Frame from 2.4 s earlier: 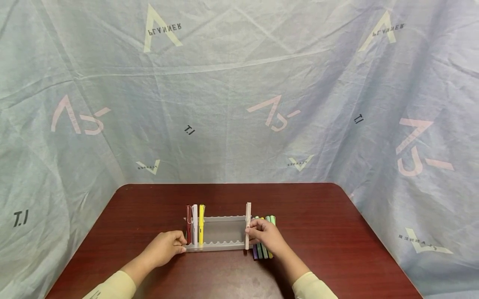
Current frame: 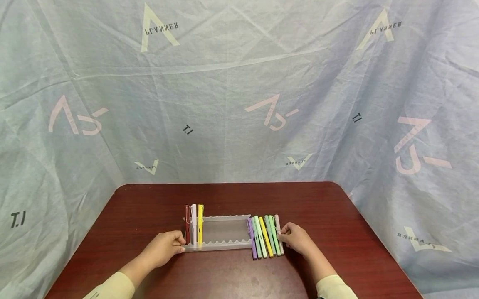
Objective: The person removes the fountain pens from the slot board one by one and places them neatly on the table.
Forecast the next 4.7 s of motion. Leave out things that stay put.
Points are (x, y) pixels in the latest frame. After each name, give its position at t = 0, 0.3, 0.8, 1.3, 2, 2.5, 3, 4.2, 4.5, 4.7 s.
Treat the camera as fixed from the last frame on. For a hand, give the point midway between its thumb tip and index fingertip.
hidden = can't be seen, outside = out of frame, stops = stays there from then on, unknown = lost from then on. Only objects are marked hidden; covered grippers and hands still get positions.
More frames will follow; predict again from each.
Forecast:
yellow fountain pen: (201, 225) (201, 225) (201, 225) (201, 225) (201, 225) (200, 225) (202, 227) (218, 229) (223, 228) (227, 228)
right hand: (282, 236) (283, 234) (276, 220) (244, 222) (205, 229) (201, 231) (202, 230) (219, 233) (224, 232) (227, 231)

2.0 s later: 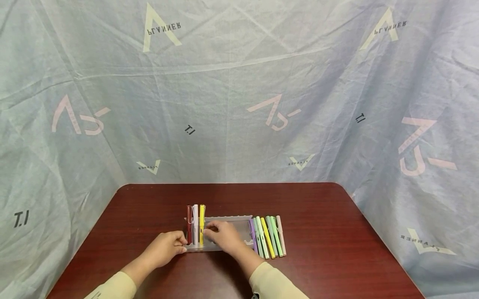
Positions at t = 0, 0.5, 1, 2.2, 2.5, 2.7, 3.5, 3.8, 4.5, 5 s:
yellow fountain pen: (202, 225) (202, 225) (204, 227) (219, 230) (224, 229) (228, 229) (248, 227) (258, 227) (275, 229) (289, 232)
right hand: (207, 230) (203, 231) (204, 231) (220, 233) (225, 233) (229, 232) (250, 230) (258, 230) (276, 230) (289, 233)

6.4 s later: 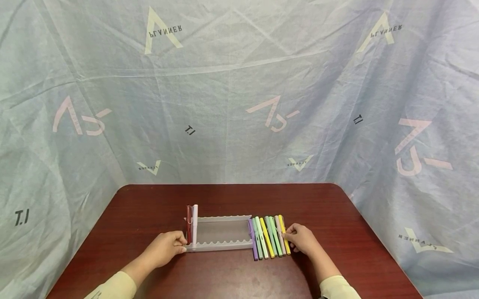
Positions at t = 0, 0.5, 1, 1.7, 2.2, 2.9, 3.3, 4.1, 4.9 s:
pale pink fountain pen: (195, 224) (195, 224) (195, 224) (195, 224) (195, 224) (196, 221) (204, 228) (219, 228) (237, 227)
right hand: (287, 235) (289, 226) (256, 222) (210, 230) (196, 230) (198, 225) (204, 230) (219, 231) (238, 229)

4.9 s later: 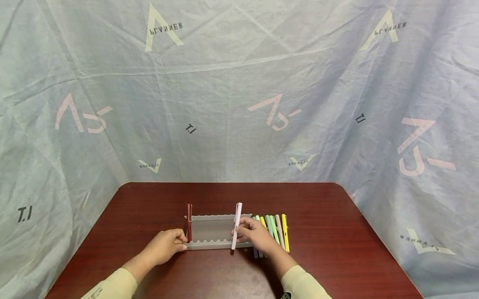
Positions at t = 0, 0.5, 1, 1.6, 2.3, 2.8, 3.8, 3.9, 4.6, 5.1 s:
pale pink fountain pen: (237, 226) (248, 225) (269, 223) (286, 223) (293, 233) (290, 233) (287, 231) stops
right hand: (238, 228) (249, 226) (269, 223) (287, 222) (294, 231) (292, 230) (267, 218) (257, 221) (200, 226) (190, 229)

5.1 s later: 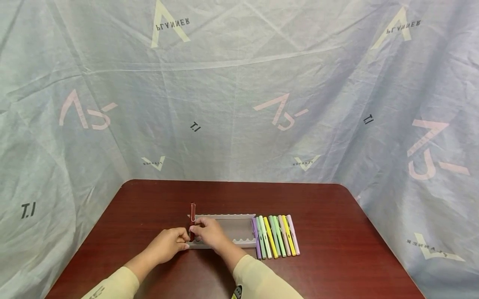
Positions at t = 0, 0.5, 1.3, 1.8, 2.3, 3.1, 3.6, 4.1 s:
dark red fountain pen: (192, 222) (193, 220) (205, 228) (211, 229) (220, 228) (236, 228) (248, 227) (263, 224)
right hand: (193, 228) (194, 222) (205, 227) (212, 228) (220, 228) (238, 227) (249, 225) (264, 223)

